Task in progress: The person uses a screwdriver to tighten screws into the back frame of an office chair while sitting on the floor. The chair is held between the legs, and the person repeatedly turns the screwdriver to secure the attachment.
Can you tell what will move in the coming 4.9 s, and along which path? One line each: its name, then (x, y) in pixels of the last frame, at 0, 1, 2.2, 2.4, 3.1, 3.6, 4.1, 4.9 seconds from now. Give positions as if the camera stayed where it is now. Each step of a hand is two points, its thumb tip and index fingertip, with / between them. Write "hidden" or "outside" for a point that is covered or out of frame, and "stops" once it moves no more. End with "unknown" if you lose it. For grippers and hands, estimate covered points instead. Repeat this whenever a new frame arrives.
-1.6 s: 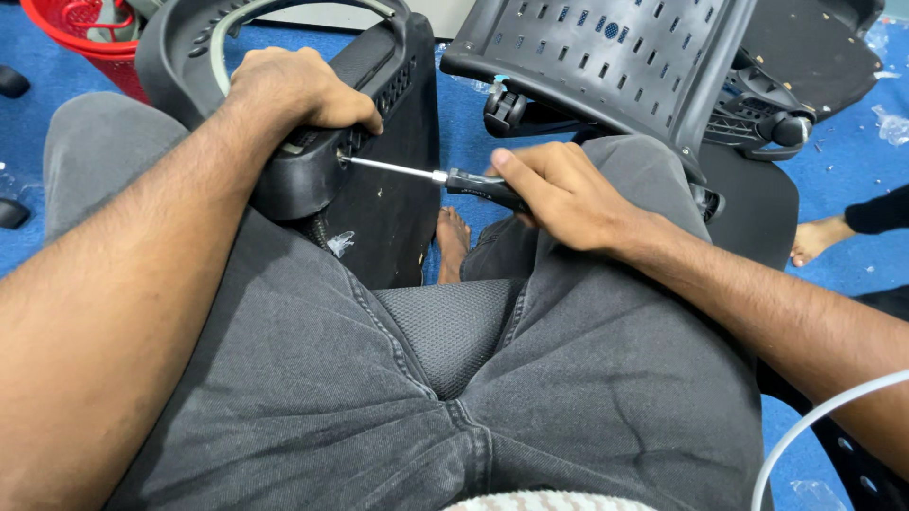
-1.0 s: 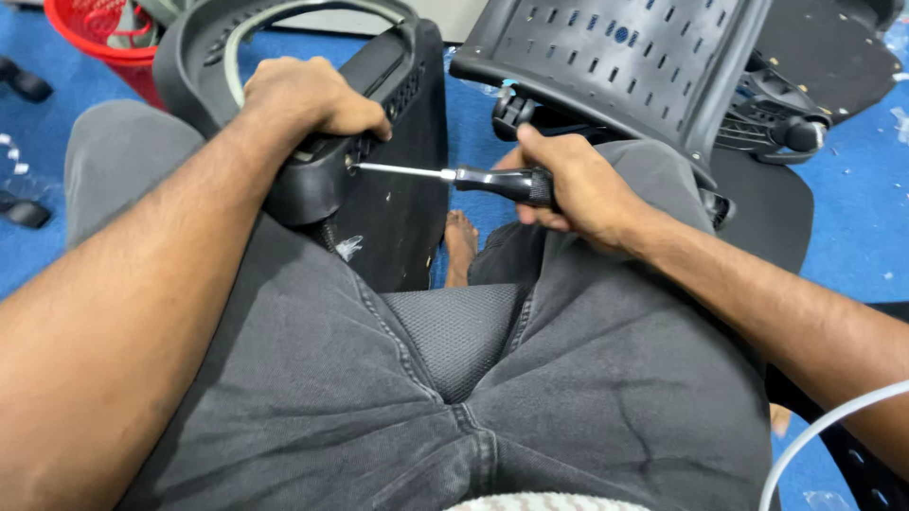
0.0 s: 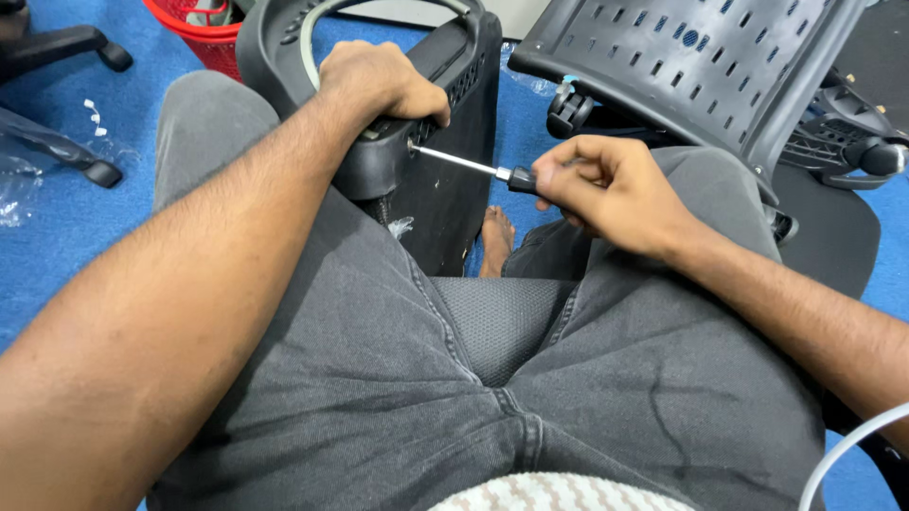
black-handled screwdriver: (520, 179) (525, 165) (520, 174) (516, 187) (523, 168) (525, 166) (529, 156) (516, 179)
left hand: (443, 124)/(395, 91) (440, 124)/(392, 87) (437, 118)/(385, 91) (441, 118)/(388, 91) (442, 118)/(382, 88) (439, 118)/(376, 86) (436, 117)/(374, 78) (436, 117)/(374, 86)
right hand: (553, 180)/(541, 178) (564, 180)/(554, 161) (551, 197)/(546, 163) (545, 187)/(551, 198) (583, 148)/(552, 155) (584, 138)/(541, 163) (566, 185)/(556, 129) (548, 197)/(534, 181)

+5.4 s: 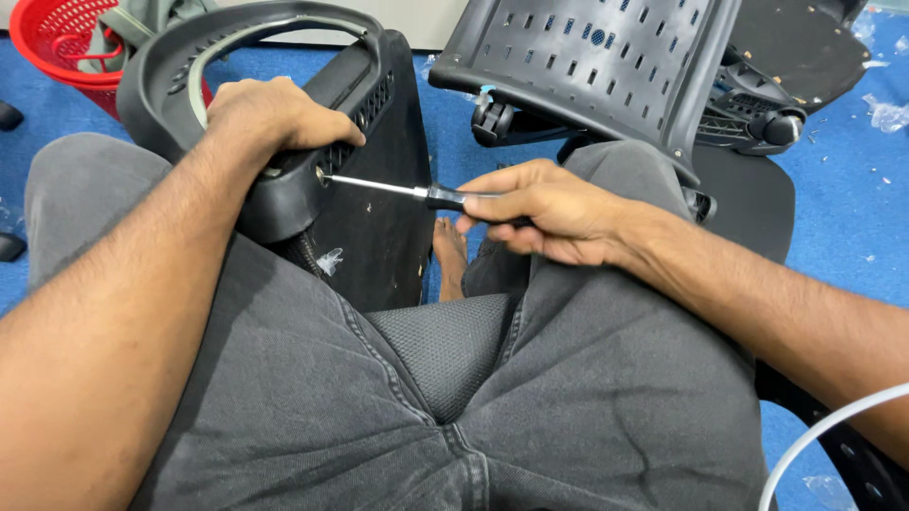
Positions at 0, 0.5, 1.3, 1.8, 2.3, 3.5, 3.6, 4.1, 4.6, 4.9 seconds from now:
black-handled screwdriver: (442, 197) (438, 197) (447, 172) (446, 171) (436, 174) (436, 182) (433, 185) (435, 165) (433, 164) (425, 164)
left hand: (362, 141)/(291, 117) (359, 142)/(287, 112) (399, 133)/(348, 76) (369, 193)/(364, 182) (380, 186)/(371, 193) (362, 175)/(366, 183) (362, 176)/(365, 184) (373, 175)/(368, 166) (365, 171)/(360, 172) (357, 172)/(358, 171)
right hand: (474, 198)/(454, 214) (459, 213)/(455, 193) (510, 111)/(474, 136) (483, 129)/(472, 179) (465, 171)/(453, 168) (482, 161)/(486, 207) (480, 165)/(484, 205) (474, 176)/(466, 169) (482, 135)/(472, 164) (490, 137)/(488, 174)

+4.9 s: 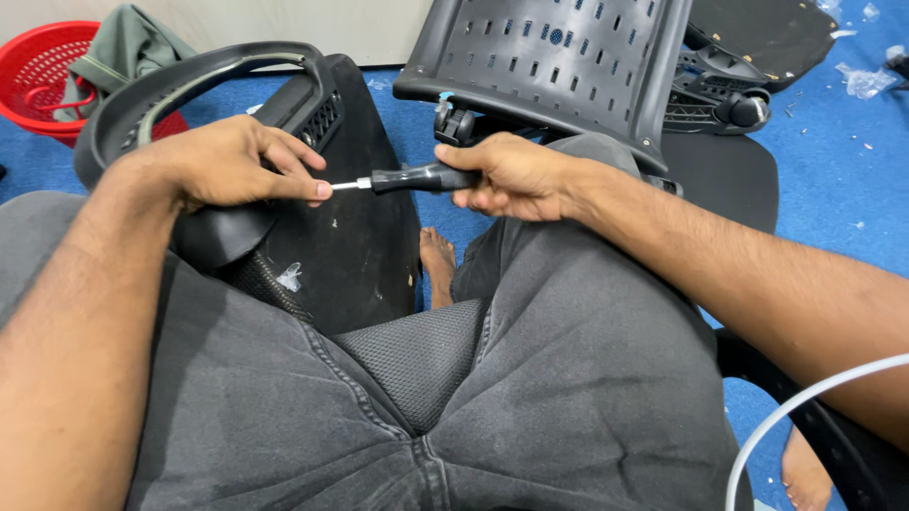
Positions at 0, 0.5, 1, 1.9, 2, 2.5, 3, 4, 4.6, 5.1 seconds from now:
black-handled screwdriver: (385, 180) (382, 182) (384, 193) (386, 210) (376, 209) (387, 197) (388, 192) (383, 201) (391, 194) (414, 207)
black chair seat with loop armrest: (284, 177) (291, 161) (288, 168) (294, 184) (289, 182) (300, 181) (301, 186) (293, 184) (303, 190) (312, 193)
left hand: (318, 196)/(322, 194) (301, 177)/(232, 150) (302, 151)/(233, 161) (304, 148)/(241, 146) (303, 147)/(238, 146) (308, 147)/(247, 152) (312, 150)/(245, 149) (308, 148)/(242, 149) (311, 185)/(248, 164) (318, 189)/(252, 163)
right hand: (445, 148)/(449, 183) (435, 190)/(419, 172) (418, 210)/(414, 184) (404, 214)/(407, 222) (397, 225)/(394, 202) (413, 170)/(406, 174) (412, 175)/(424, 204) (419, 160)/(404, 200) (431, 214)/(400, 185) (438, 194)/(428, 164)

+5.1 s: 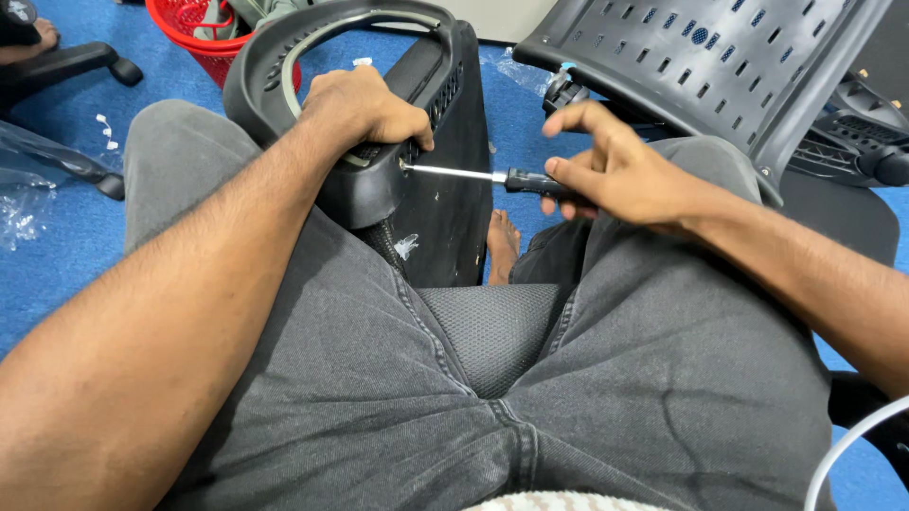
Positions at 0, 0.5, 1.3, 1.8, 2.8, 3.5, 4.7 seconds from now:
black-handled screwdriver: (520, 180) (519, 172) (514, 160) (514, 160) (518, 144) (515, 149) (511, 154)
right hand: (549, 171)/(543, 140) (543, 186)/(543, 130) (561, 125)/(532, 148) (562, 145)/(548, 126) (567, 137)/(560, 101) (556, 158)/(553, 119) (560, 136)/(544, 149)

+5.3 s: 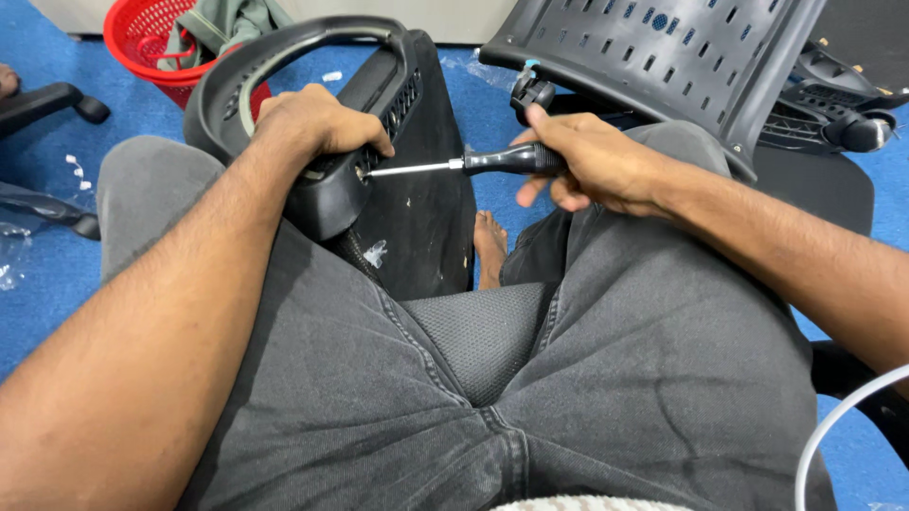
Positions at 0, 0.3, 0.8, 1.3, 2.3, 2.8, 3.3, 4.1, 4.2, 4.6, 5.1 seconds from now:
left hand: (386, 154)/(329, 130) (385, 154)/(327, 125) (382, 152)/(329, 130) (383, 146)/(330, 126) (380, 146)/(326, 125) (385, 142)/(328, 124) (393, 128)/(327, 121) stops
right hand: (529, 127)/(512, 148) (519, 152)/(507, 135) (516, 151)/(509, 133) (518, 139)/(509, 178) (513, 159)/(499, 120) (520, 153)/(507, 126) (513, 174)/(503, 136) (520, 129)/(495, 143) (523, 131)/(497, 151) (519, 159)/(510, 130) (513, 183)/(507, 131)

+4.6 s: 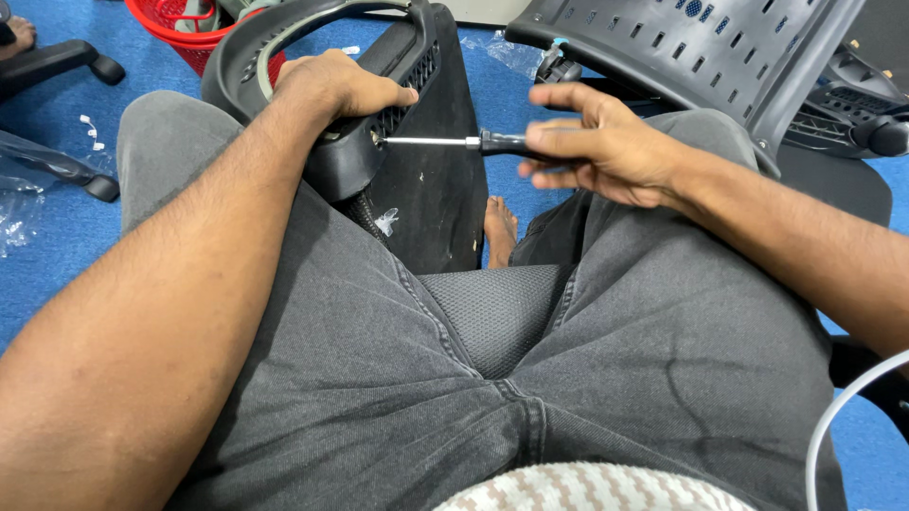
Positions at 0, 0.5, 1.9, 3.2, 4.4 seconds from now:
black-handled screwdriver: (493, 142) (494, 141) (493, 128) (459, 144) (484, 145)
black chair seat with loop armrest: (388, 122) (389, 123) (387, 103) (419, 100) (426, 117)
left hand: (409, 102)/(350, 83) (410, 103)/(350, 86) (368, 172)/(328, 98) (448, 146)/(381, 51) (411, 122)/(425, 92)
right hand: (544, 131)/(534, 103) (536, 156)/(531, 103) (522, 117)/(523, 144) (446, 75)/(431, 118) (526, 96)/(461, 143)

